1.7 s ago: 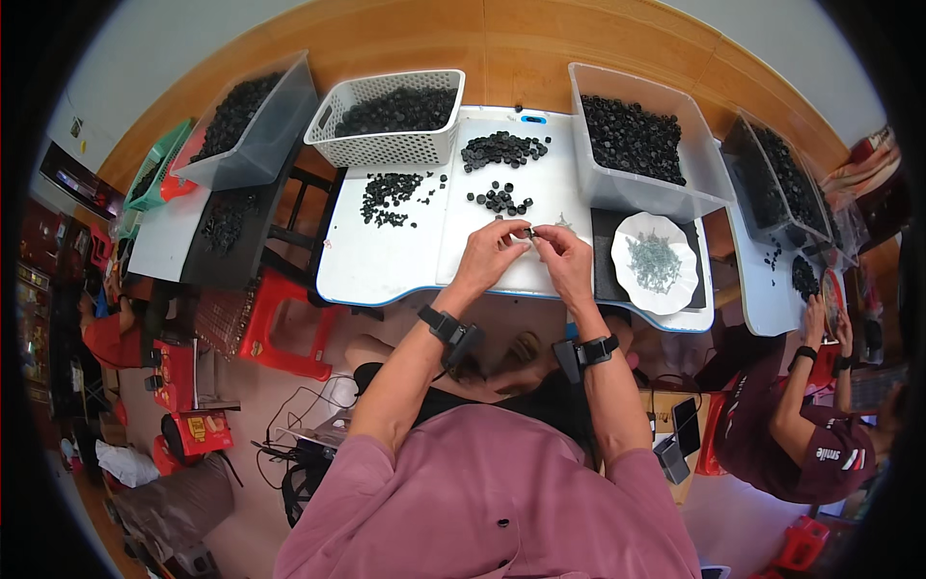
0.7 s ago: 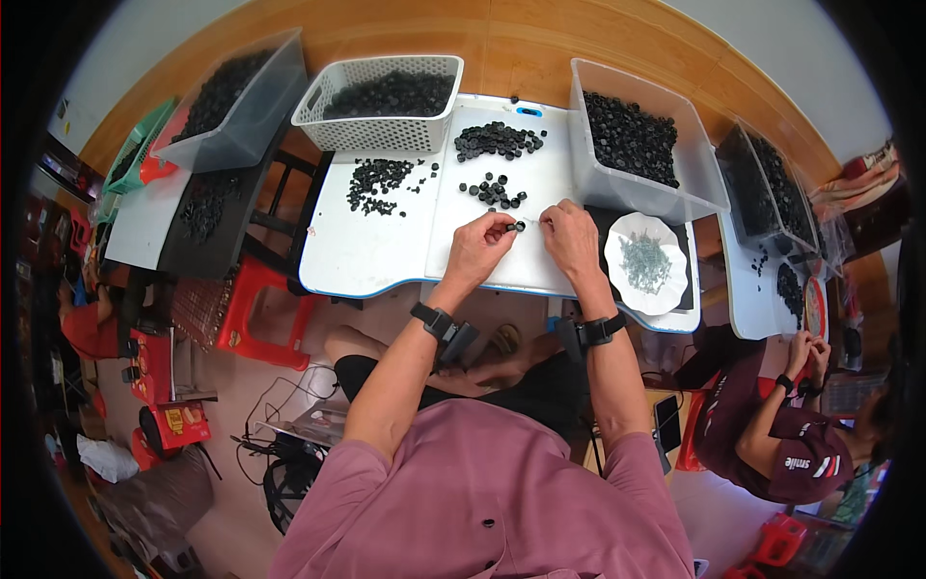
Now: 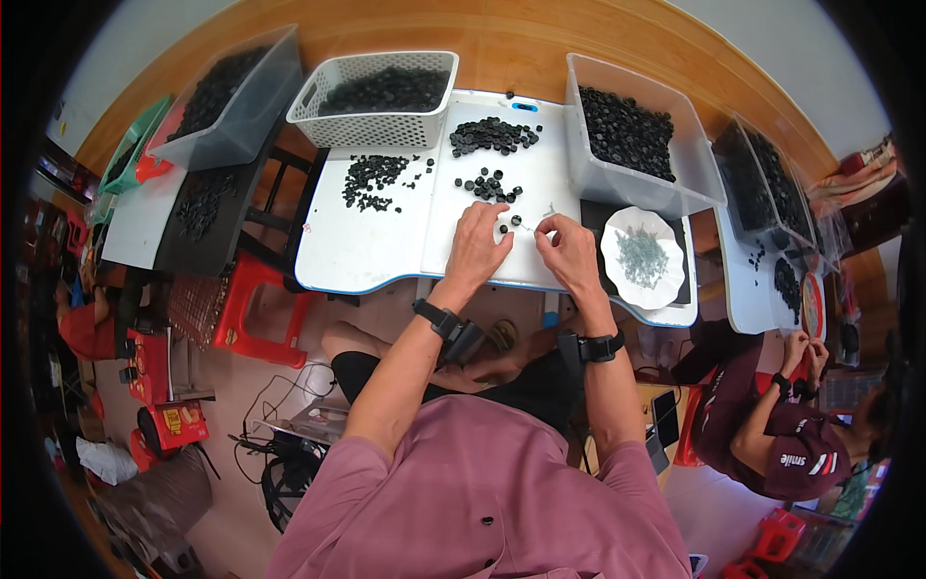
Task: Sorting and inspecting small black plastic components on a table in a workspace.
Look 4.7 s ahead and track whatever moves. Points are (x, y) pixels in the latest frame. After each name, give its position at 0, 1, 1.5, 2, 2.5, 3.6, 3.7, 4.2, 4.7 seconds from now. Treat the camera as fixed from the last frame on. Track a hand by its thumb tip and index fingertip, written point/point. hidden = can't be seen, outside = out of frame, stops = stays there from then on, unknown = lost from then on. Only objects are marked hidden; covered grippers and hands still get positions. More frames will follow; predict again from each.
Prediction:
left hand: (509, 232)/(509, 216) (516, 240)/(513, 237) (513, 238)/(511, 223) (505, 233)/(504, 221) (505, 231)/(504, 219) (507, 237)/(507, 223) stops
right hand: (541, 235)/(542, 233) (539, 237)/(537, 231) (536, 228)/(537, 225) (529, 224)/(531, 219) (523, 226)/(527, 222) (519, 231)/(521, 229) stops

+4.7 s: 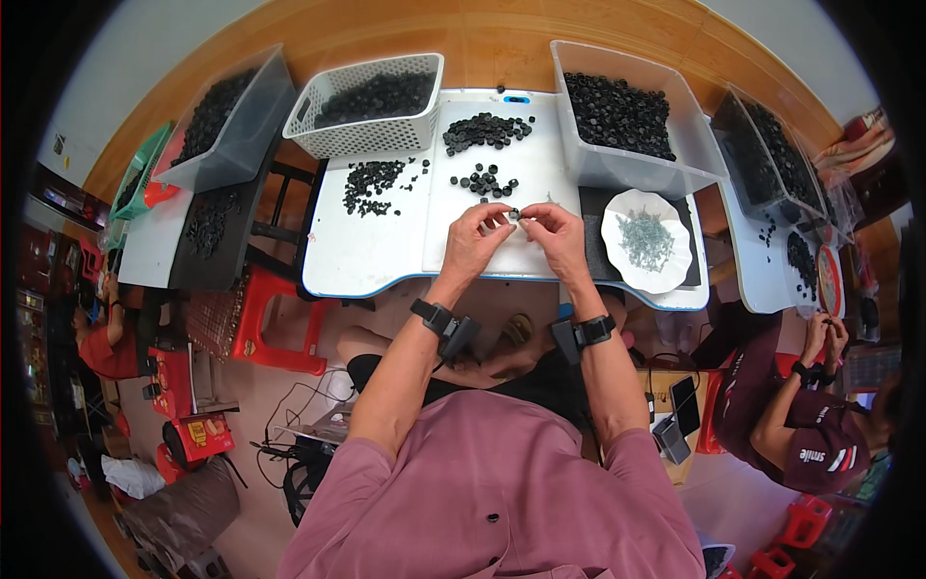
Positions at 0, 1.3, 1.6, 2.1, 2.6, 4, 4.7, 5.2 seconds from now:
left hand: (513, 229)/(511, 213) (517, 223)/(510, 210) (517, 224)/(510, 211) (515, 224)/(510, 209) (515, 225)/(509, 210) (509, 220)/(509, 214) (504, 215)/(504, 206) (431, 128)/(417, 104)
right hand: (519, 224)/(517, 215) (523, 218)/(525, 210) (523, 219)/(525, 211) (524, 219)/(524, 213) (525, 219)/(525, 213) (555, 212)/(556, 204) (539, 225)/(541, 223) (539, 217)/(540, 209)

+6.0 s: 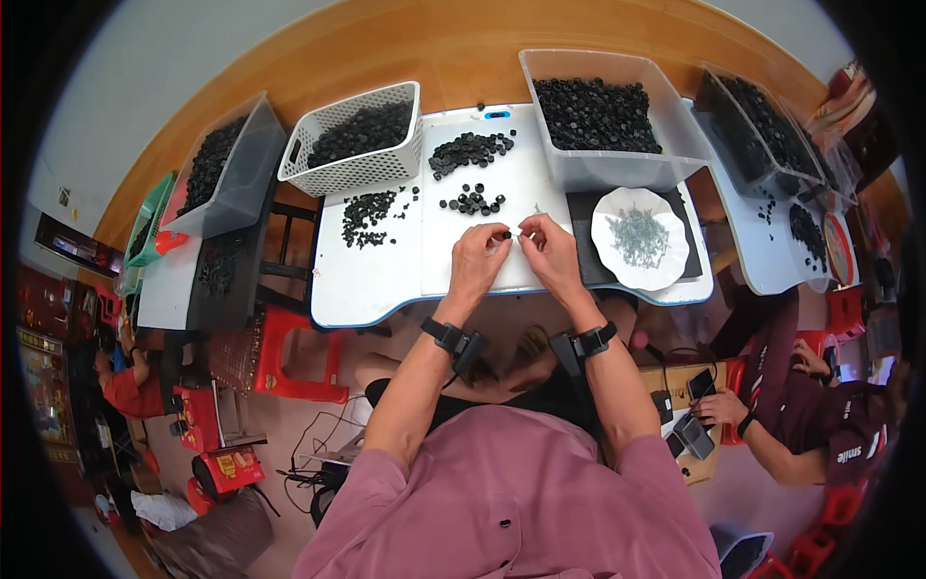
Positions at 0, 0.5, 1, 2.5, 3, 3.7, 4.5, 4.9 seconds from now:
small black plastic insert: (506, 234) (508, 240) (508, 242) hidden (504, 231) (529, 226) (542, 227) (541, 223)
left hand: (509, 243)/(505, 231) (511, 246)/(509, 234) (510, 246)/(506, 235) (492, 235)/(490, 226) (501, 236)/(499, 225) (491, 221)/(489, 204) (499, 210)/(492, 199) (513, 218)/(509, 205)
right hand: (524, 238)/(525, 227) (521, 243)/(522, 229) (518, 242)/(520, 239) (502, 236)/(502, 231) (513, 234)/(508, 226) (527, 230)/(527, 222) (534, 229)/(535, 220) (539, 229)/(539, 220)

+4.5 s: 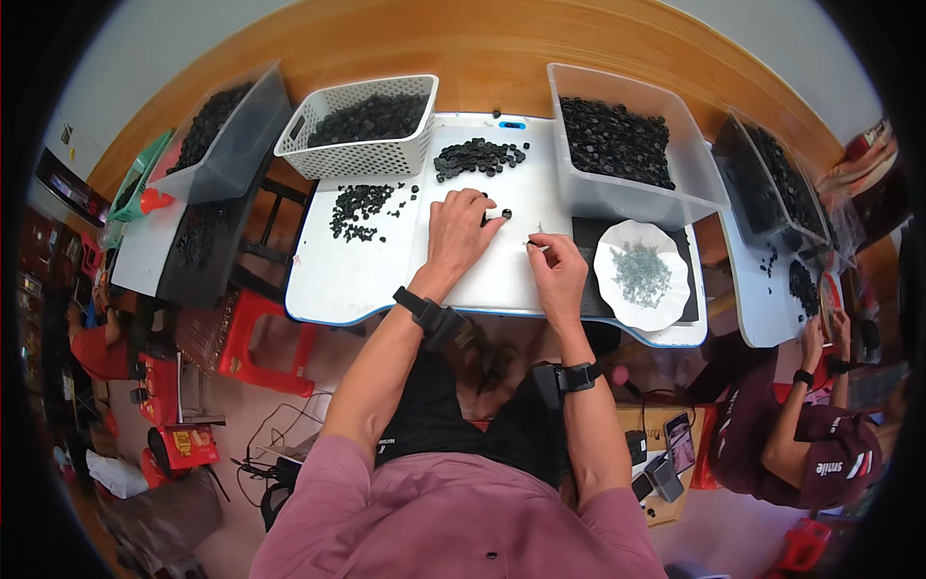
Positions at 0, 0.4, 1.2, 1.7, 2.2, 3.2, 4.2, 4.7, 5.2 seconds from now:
round black plastic cap: (506, 213) (512, 222) (515, 244) (513, 246) (516, 247) (514, 248) (508, 248) (510, 243) (500, 237)
left hand: (497, 223)/(492, 210) (511, 234)/(509, 219) (514, 255)/(514, 238) (514, 255)/(512, 239) (515, 258)/(514, 238) (516, 258)/(514, 245) (513, 255)/(513, 240) (514, 250)/(517, 244) (508, 244)/(507, 235)
right hand: (532, 248)/(534, 240) (537, 249)/(538, 240) (530, 252)/(532, 242) (525, 252)/(528, 242) (531, 251)/(530, 244) (529, 252)/(529, 246) (524, 256)/(521, 249) (534, 249)/(538, 235) (557, 252)/(557, 244)

